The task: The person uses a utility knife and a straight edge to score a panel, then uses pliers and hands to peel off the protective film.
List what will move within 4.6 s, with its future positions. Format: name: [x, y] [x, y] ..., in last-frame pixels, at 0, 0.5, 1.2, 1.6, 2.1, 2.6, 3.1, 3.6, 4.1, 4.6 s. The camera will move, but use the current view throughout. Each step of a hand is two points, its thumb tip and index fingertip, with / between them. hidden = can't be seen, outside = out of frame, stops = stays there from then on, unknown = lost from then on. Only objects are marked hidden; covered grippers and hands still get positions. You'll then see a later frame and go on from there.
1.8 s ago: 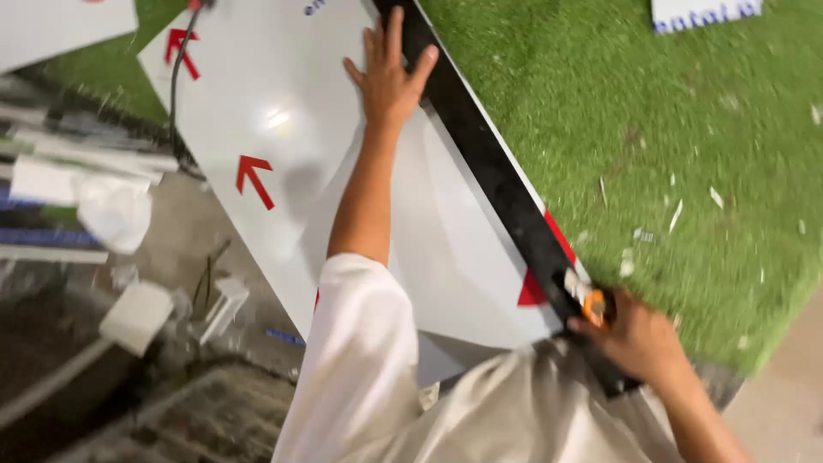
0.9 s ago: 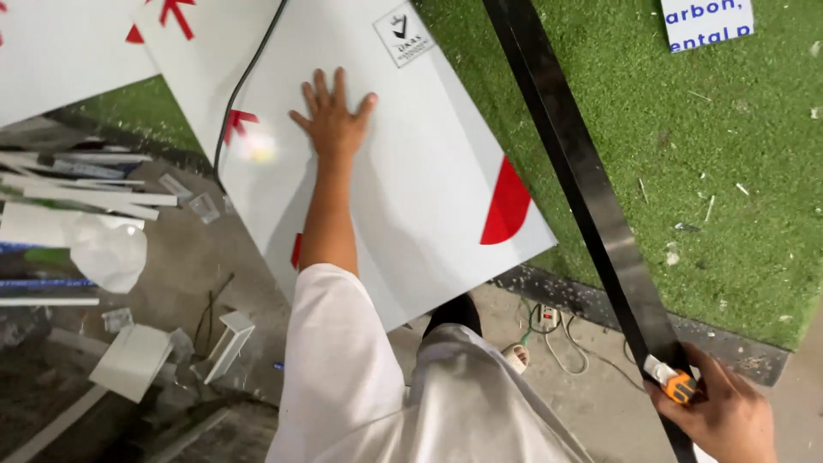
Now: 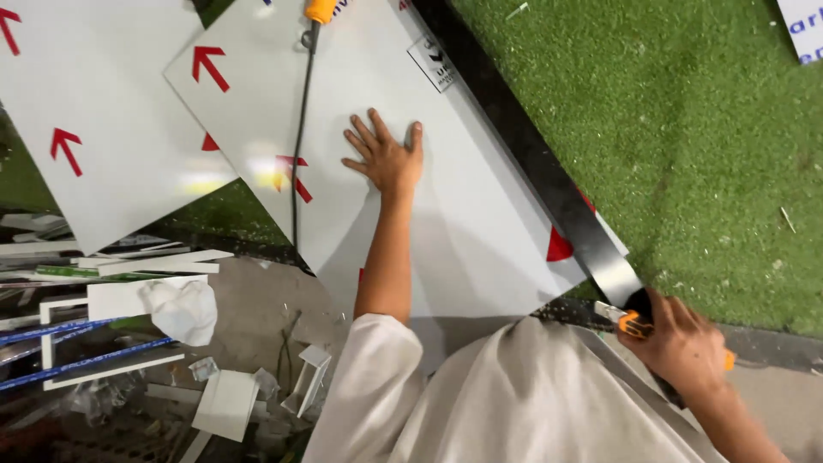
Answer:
white composite panel with printed film: [379, 141] [395, 138] stops
long black straight edge: [517, 135] [466, 126] [425, 133] [417, 119] [431, 132] [426, 133] [407, 121] [426, 135] stops
orange utility knife: [643, 328] [595, 275] [570, 257] [662, 262] [781, 251] [781, 251] hidden hidden hidden hidden
orange corded drill: [321, 9] [321, 9] [240, 38] [246, 33] stops
left hand: [416, 124]/[370, 112] [192, 52]/[184, 47] [221, 111]/[193, 99] [407, 35]/[371, 6] [398, 23]/outside [394, 24]/outside [388, 25]/[356, 1] [411, 26]/[380, 3] [418, 21]/[384, 0] [419, 25]/outside
right hand: [623, 323]/[649, 296] [561, 271]/[589, 238] [543, 253]/[576, 231] [642, 262]/[673, 249] [592, 280]/[618, 247] [586, 274]/[613, 249] [574, 292]/[604, 261] [587, 291]/[611, 266] [588, 284]/[615, 258] [589, 287]/[616, 259]

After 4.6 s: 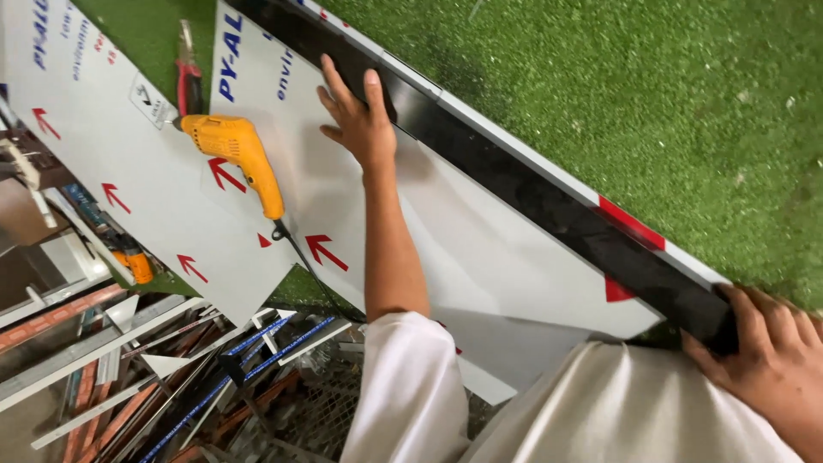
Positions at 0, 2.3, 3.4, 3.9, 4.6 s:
long black straight edge: [450, 139] [434, 116] stops
orange utility knife: hidden [822, 113] outside hidden hidden
left hand: [367, 78]/[326, 59] [422, 103]/[325, 48] [430, 119]/[338, 56] [436, 119]/[340, 54] [438, 115]/[343, 49]
right hand: [685, 326]/[725, 285] [817, 118]/outside outside outside [349, 38]/[328, 9]

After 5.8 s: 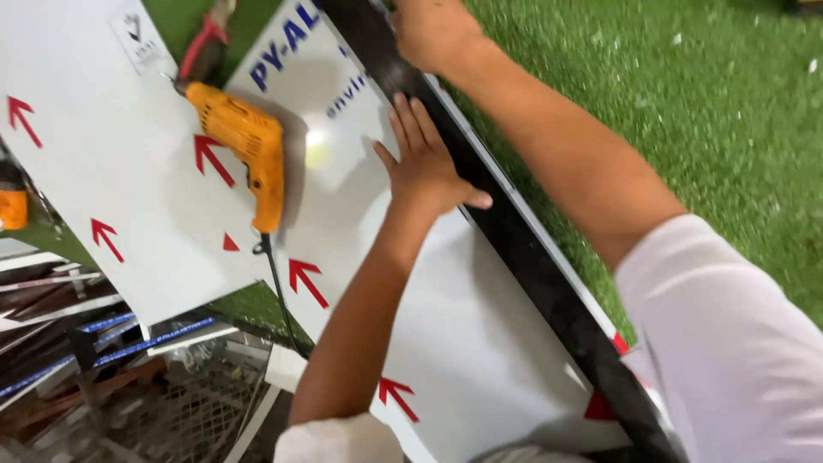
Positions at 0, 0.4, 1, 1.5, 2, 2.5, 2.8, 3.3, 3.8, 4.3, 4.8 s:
orange utility knife: hidden hidden hidden hidden hidden hidden [584, 290] outside outside outside [681, 374]
left hand: [490, 204]/[410, 101] [503, 205]/[423, 103] [486, 206]/[411, 102] [488, 199]/[407, 94] [499, 212]/[418, 107] [491, 210]/[416, 107] [489, 202]/[409, 103] [463, 177]/[449, 145] [486, 219]/[434, 140] [549, 295]/[473, 191] [537, 285]/[484, 205]

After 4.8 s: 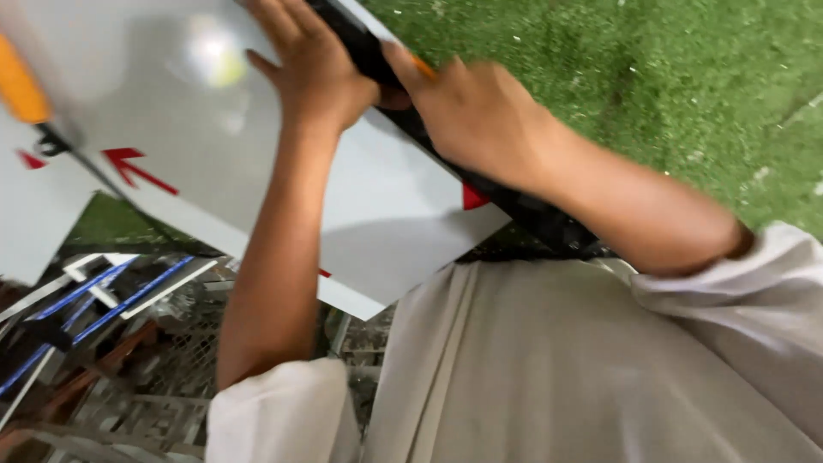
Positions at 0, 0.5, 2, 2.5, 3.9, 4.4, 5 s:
white composite panel with printed film: [257, 116] [257, 116] [257, 116] [257, 116] [245, 90] [234, 85] [234, 85]
long black straight edge: [386, 84] [386, 84] [386, 84] [345, 62] [624, 298] stops
orange utility knife: [422, 68] [582, 214] [607, 236] outside stops
red and black pliers: outside outside outside outside outside outside [59, 60]
left hand: [392, 93]/outside [404, 100]/[300, 4] [402, 94]/[328, 4] outside outside outside [172, 61]/[148, 38]
right hand: [438, 104]/[391, 40] [612, 245]/[559, 193] [634, 263]/[584, 217] [568, 207]/[601, 128] [563, 177]/[578, 159] outside [513, 225]/[537, 163]

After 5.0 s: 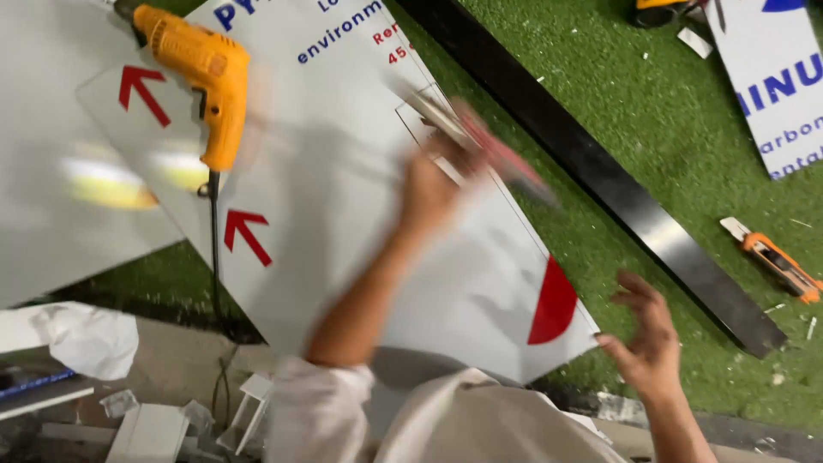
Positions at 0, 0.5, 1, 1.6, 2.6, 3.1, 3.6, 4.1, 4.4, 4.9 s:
white composite panel with printed film: [341, 180] [341, 180] [328, 287] [352, 343] [327, 399] [323, 407] [315, 407] [298, 415] [298, 411] [302, 390]
red and black pliers: [473, 139] outside outside outside outside outside outside outside outside outside
left hand: [494, 163]/[478, 149] [520, 392]/[544, 386] [353, 453]/[364, 434] [448, 436]/[464, 418] outside outside outside outside outside outside
right hand: [600, 348]/[613, 306] outside outside [575, 451]/[551, 430] outside outside outside/[506, 452] outside outside outside/[492, 450]

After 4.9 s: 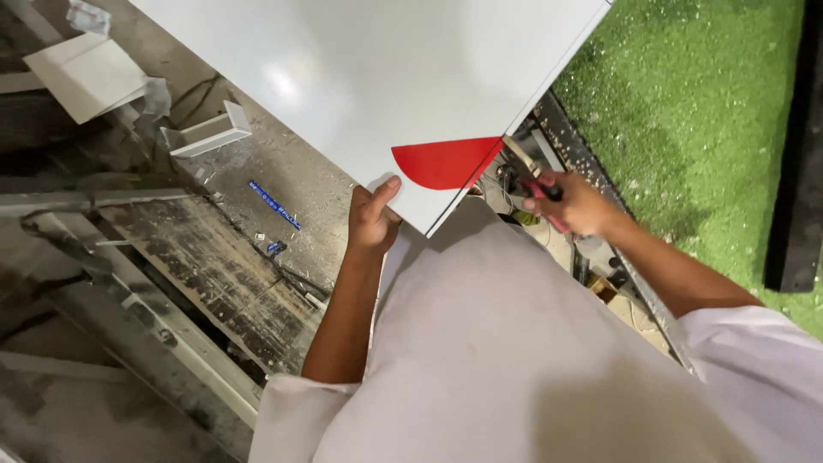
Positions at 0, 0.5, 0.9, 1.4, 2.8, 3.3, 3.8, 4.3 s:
white composite panel with printed film: [373, 71] [384, 42] [380, 45] [400, 18] [397, 2] outside outside outside
red and black pliers: [535, 180] [583, 132] [588, 123] [610, 102] [638, 31] [669, 19] outside outside
left hand: [391, 190]/[395, 184] [384, 185]/[388, 178] [373, 195]/[378, 190] [378, 183]/[372, 178] [349, 211]/[356, 219] [346, 190]/[352, 188] [374, 158]/[375, 150] [378, 171]/[359, 156]
right hand: [528, 213]/[535, 205] [573, 159]/[593, 175] [584, 146]/[588, 155] [602, 119]/[611, 134] [635, 47]/[630, 61] [665, 31]/[655, 42] [681, 7]/[680, 23] [661, 4]/[658, 11]

